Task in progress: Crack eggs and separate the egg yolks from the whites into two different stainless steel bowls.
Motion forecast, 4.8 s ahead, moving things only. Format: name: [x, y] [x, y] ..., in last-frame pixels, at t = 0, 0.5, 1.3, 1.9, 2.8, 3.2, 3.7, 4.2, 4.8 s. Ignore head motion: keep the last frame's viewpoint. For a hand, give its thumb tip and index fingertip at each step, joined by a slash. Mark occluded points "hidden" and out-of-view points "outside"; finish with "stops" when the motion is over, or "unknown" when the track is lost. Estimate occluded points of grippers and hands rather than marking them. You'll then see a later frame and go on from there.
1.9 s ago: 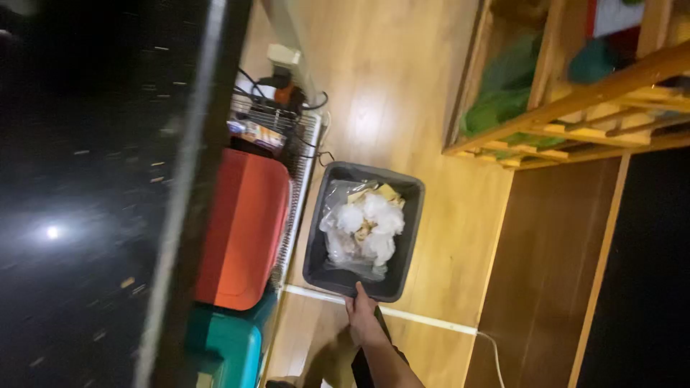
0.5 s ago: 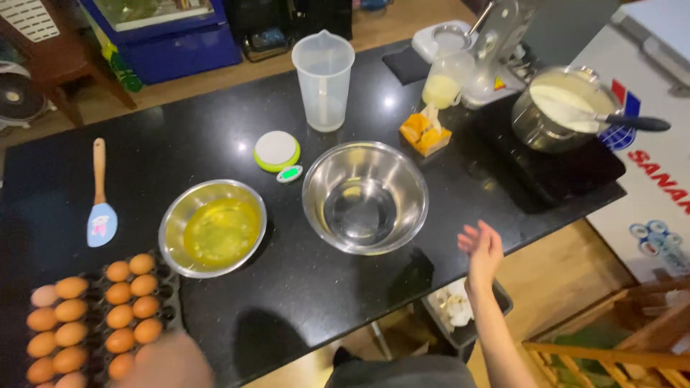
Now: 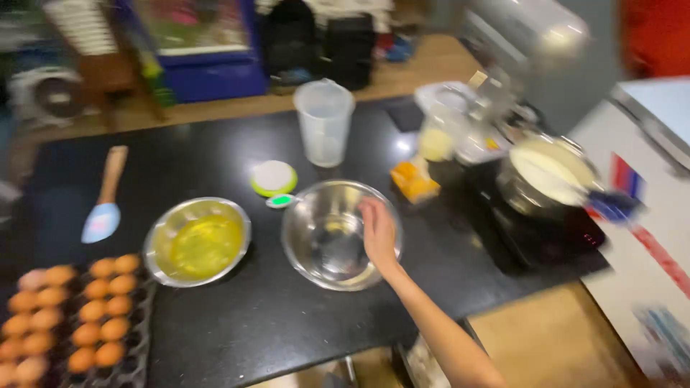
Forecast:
small steel bowl of egg whites: [198, 241] [198, 241] [173, 201] [165, 188] [165, 188] [166, 190] [168, 190] [194, 178] [292, 249]
large steel mixing bowl: [341, 235] [341, 235] [341, 235] [325, 221] [314, 212] [322, 214] [390, 216] [384, 202] [384, 202]
black tray of eggs: [73, 329] [73, 329] [80, 347] [139, 307] [194, 291] stops
right hand: [369, 208]/[365, 201] [225, 297]/[225, 290] [212, 229]/[221, 221] [273, 260]/[286, 233] [285, 266]/[281, 250] [300, 271]/[301, 262] [386, 277]/[381, 267] [386, 267]/[384, 249] [334, 267]/[336, 257]

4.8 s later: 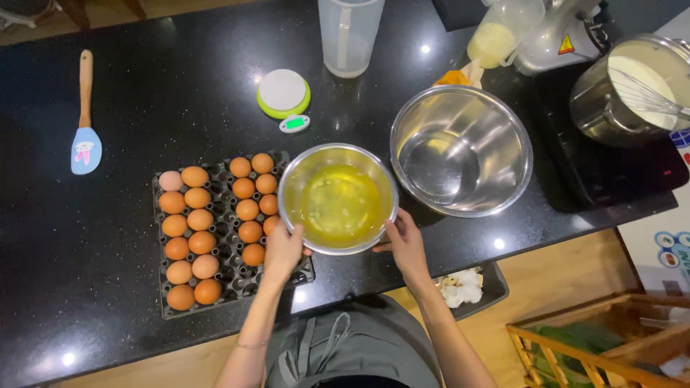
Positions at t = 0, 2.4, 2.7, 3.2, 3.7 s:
tall clear plastic pitcher: [349, 30] outside outside outside outside
left hand: [299, 222]/[304, 227] outside outside outside outside
right hand: [386, 222]/[386, 209] outside outside outside outside

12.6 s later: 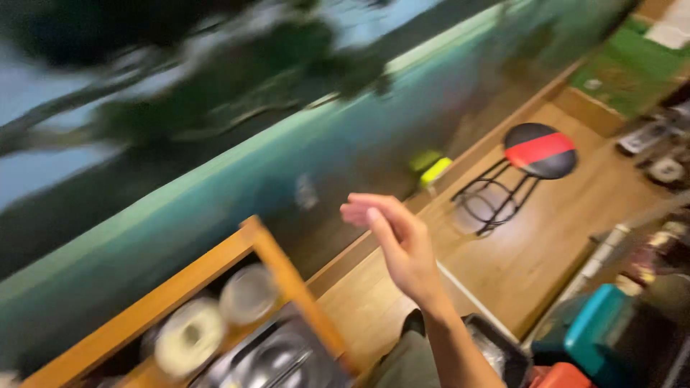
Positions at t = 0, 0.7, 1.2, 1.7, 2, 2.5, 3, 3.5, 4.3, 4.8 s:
brown egg / its shell: hidden [667, 173] [667, 173] [667, 173] [664, 184] [683, 189] [562, 309] [552, 314] outside outside
right hand: [366, 215]/[349, 202] [632, 134]/[613, 136] [644, 216]/[641, 221] outside [678, 174]/outside outside [583, 296]/[574, 310] [577, 302]/[574, 311] outside outside

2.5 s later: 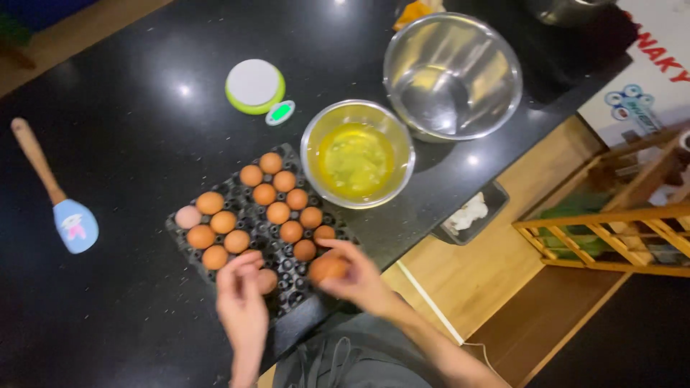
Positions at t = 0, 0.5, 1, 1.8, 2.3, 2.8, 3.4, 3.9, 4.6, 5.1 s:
brown egg / its shell: [329, 269] [485, 190] [509, 187] [401, 148] [373, 154] [374, 154] [374, 152] [377, 149] [388, 142] [394, 137]
left hand: [240, 267]/[239, 258] [400, 216]/[400, 207] [435, 198]/[430, 177] [413, 159]/[407, 131] [385, 162]/[374, 139] [386, 159]/[369, 138] [387, 157]/[367, 137] [387, 155]/[369, 133] [390, 149]/[372, 121] [386, 143]/[358, 123]
right hand: [322, 292]/[321, 246] [482, 192]/[499, 183] [499, 187]/[520, 178] [427, 143]/[410, 136] [386, 163]/[381, 140] [386, 160]/[383, 137] [387, 157]/[385, 134] [393, 154]/[389, 132] [400, 154]/[400, 126] [403, 150]/[409, 121]

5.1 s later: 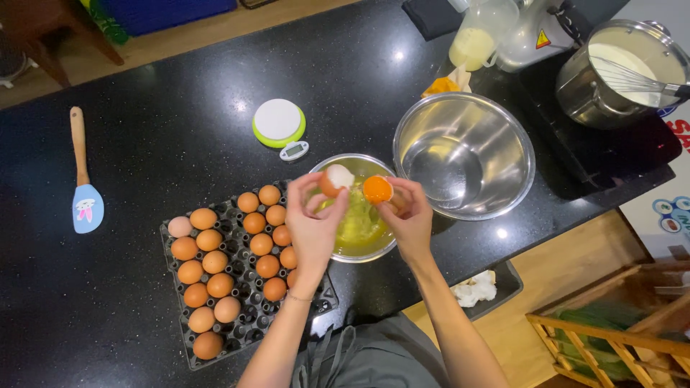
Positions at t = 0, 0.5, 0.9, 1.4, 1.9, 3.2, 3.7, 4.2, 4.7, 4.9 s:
brown egg / its shell: [377, 190] [371, 185] [360, 188] [377, 204] [363, 184] [369, 177] [444, 173] [481, 152] [378, 210] [474, 244]
brown eggshell half: [336, 180] [343, 192] [345, 194] [331, 190] [341, 189] [314, 198] [324, 227] [364, 196] [369, 217] [473, 248]
left hand: [351, 196]/[330, 172] [350, 210]/[330, 181] [354, 210]/[332, 183] [341, 206]/[318, 176] [354, 205]/[333, 174] [326, 213]/[307, 187] [332, 239]/[314, 218] [374, 210]/[353, 186] [371, 245]/[342, 212] [281, 293]/[257, 274]
right hand: [379, 205]/[390, 179] [375, 200]/[385, 172] [366, 203]/[361, 179] [380, 217]/[377, 195] [359, 201]/[373, 176] [370, 192]/[385, 166] [440, 183]/[458, 165] [470, 163]/[489, 150] [379, 227]/[385, 201] [478, 254]/[464, 235]

